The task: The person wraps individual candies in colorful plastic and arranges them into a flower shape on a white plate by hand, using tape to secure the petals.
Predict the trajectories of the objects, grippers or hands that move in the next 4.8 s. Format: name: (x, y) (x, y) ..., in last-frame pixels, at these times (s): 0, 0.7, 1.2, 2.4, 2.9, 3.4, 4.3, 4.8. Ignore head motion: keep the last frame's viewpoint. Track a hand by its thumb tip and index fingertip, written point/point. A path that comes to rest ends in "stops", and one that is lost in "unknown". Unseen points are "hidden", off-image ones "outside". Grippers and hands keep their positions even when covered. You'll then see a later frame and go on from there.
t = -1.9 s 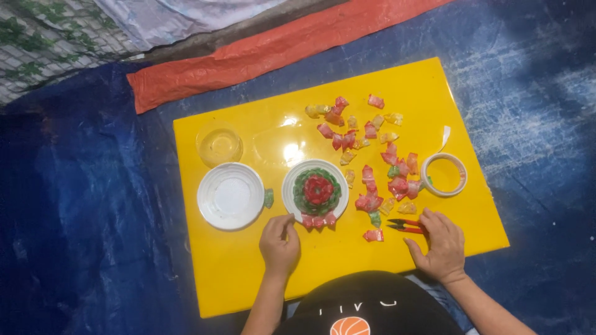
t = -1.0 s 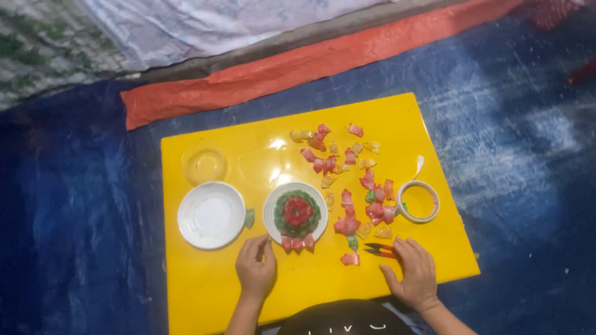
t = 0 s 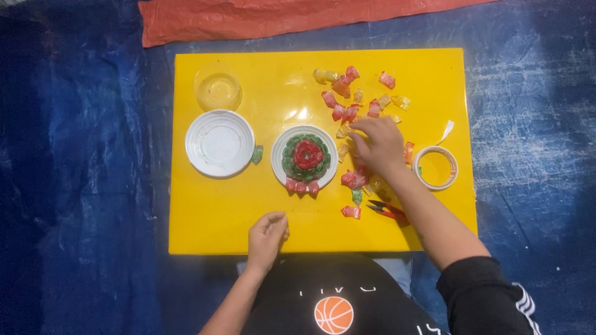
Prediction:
red wrapped candy: (339, 113) (342, 120) (367, 96) (321, 187) (310, 185) (306, 186) stops
left hand: (284, 220)/(285, 216) (284, 214)/(284, 209) (288, 209)/(290, 205) (301, 196)/(298, 189) (304, 193)/(302, 190) (305, 191)/(302, 188) (305, 190)/(304, 189) (301, 192)/(299, 190)
right hand: (351, 133)/(351, 127) (342, 118)/(344, 107) (365, 95)/(373, 85) (321, 195)/(319, 177) (314, 190)/(314, 180) (311, 192)/(306, 190) (310, 192)/(308, 186) (310, 192)/(312, 185)

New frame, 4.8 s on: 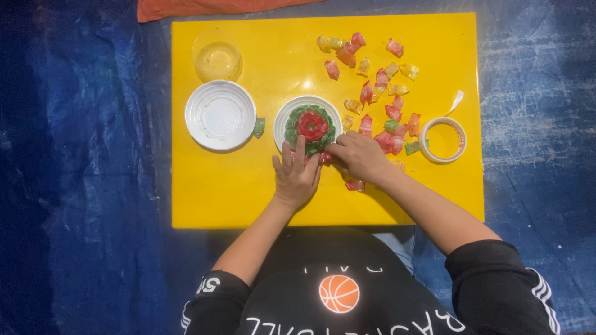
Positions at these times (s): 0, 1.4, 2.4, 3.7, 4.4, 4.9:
red wrapped candy: (366, 124) (369, 120) (376, 152) (317, 139) (311, 144) (318, 145)
left hand: (321, 160)/(318, 157) (324, 180)/(311, 177) (368, 166)/(368, 152) (315, 166)/(313, 161) (321, 153)/(320, 152) (323, 152)/(320, 151)
right hand: (330, 160)/(331, 152) (360, 119)/(370, 108) (380, 147)/(380, 141) (336, 148)/(330, 146) (332, 154)/(323, 150) (330, 154)/(323, 151)

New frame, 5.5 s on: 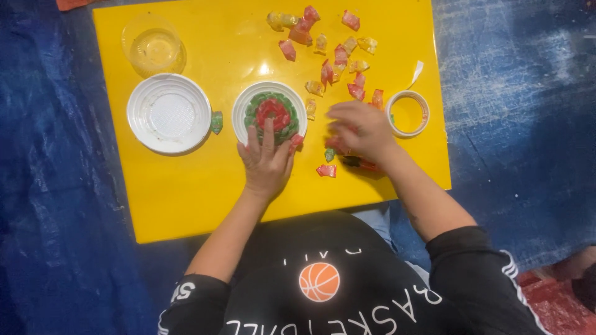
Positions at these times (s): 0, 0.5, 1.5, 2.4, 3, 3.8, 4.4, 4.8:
red wrapped candy: hidden (351, 123) (337, 147) (322, 154) (321, 153) (329, 156) (316, 166) (313, 165)
left hand: (293, 144)/(288, 144) (276, 151)/(268, 148) (344, 164)/(339, 140) (333, 164)/(327, 145) (328, 160)/(329, 145) (333, 163)/(331, 153) (306, 158)/(309, 157) (304, 158)/(309, 157)
right hand: (331, 126)/(326, 116) (355, 128)/(355, 120) (342, 143)/(347, 133) (349, 140)/(353, 136) (358, 132)/(364, 121) (339, 147)/(340, 138) (312, 176)/(319, 160) (306, 172)/(312, 163)

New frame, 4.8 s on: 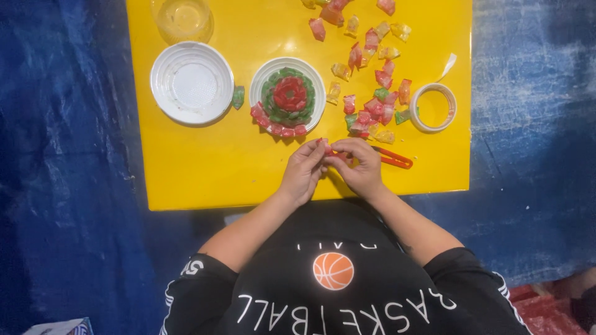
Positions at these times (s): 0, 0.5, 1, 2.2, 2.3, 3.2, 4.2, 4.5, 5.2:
red wrapped candy: (331, 151) (321, 127) (308, 133) (293, 150) stops
red wrapped candy: (342, 162) (342, 162) (342, 162) (342, 162) (342, 162) (342, 147) (310, 145) stops
left hand: (323, 141)/(328, 141) (311, 151)/(310, 138) (302, 148)/(308, 137) (301, 148)/(308, 135) (303, 147)/(309, 134) (321, 148)/(316, 132) (296, 163)/(299, 152) (298, 160)/(304, 151) (302, 162)/(306, 157)
right hand: (323, 157)/(329, 148) (328, 132)/(324, 130) (315, 137)/(308, 137) (339, 129)/(333, 121) (343, 140)/(342, 134) (350, 142)/(348, 127) (321, 149)/(313, 150) (320, 146)/(314, 146) (323, 150)/(316, 150)

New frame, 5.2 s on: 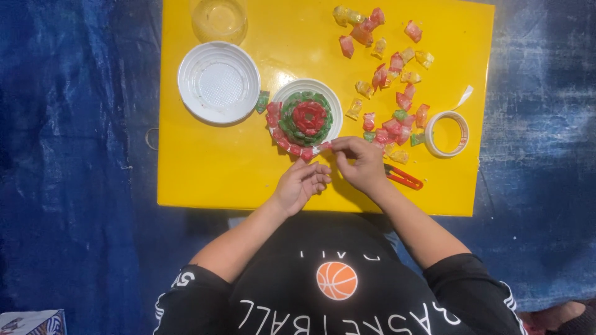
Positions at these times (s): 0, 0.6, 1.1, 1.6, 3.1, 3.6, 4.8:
red wrapped candy: (324, 146) (319, 148) (317, 150) (317, 151) (310, 144) stops
left hand: (315, 162)/(319, 158) (316, 165)/(322, 153) (315, 167)/(320, 157) (316, 167)/(321, 155) (314, 152)/(323, 149) (290, 157)/(292, 148) (299, 167)/(303, 173)
right hand: (338, 153)/(331, 152) (327, 155)/(319, 153) (326, 154)/(318, 153) (323, 154)/(318, 153) (344, 147)/(346, 142) (408, 121)/(418, 106) (362, 125)/(360, 115)

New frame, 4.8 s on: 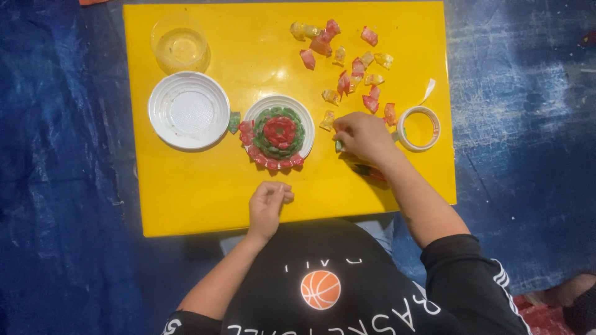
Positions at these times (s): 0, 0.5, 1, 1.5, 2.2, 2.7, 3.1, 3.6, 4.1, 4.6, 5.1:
red wrapped candy: (337, 128) (334, 145) (295, 150) (297, 154) (296, 154) (295, 154) (295, 155) hidden hidden hidden hidden
left hand: (281, 185)/(286, 190) (307, 192)/(310, 185) (300, 176)/(298, 156) (302, 175)/(301, 158) (300, 174)/(301, 158) (301, 175)/(300, 154) (301, 176)/(301, 156) (289, 177)/(295, 164) (293, 178)/(296, 160) (289, 175)/(292, 171) (277, 180)/(283, 172)
right hand: (336, 136)/(334, 127) (335, 150)/(339, 136) (301, 154)/(296, 156) (303, 157)/(296, 158) (301, 160)/(296, 157) (299, 161)/(296, 159) (299, 161)/(293, 157) (298, 170)/(292, 159) (294, 166)/(294, 162) (299, 171)/(294, 160) (290, 175)/(283, 164)

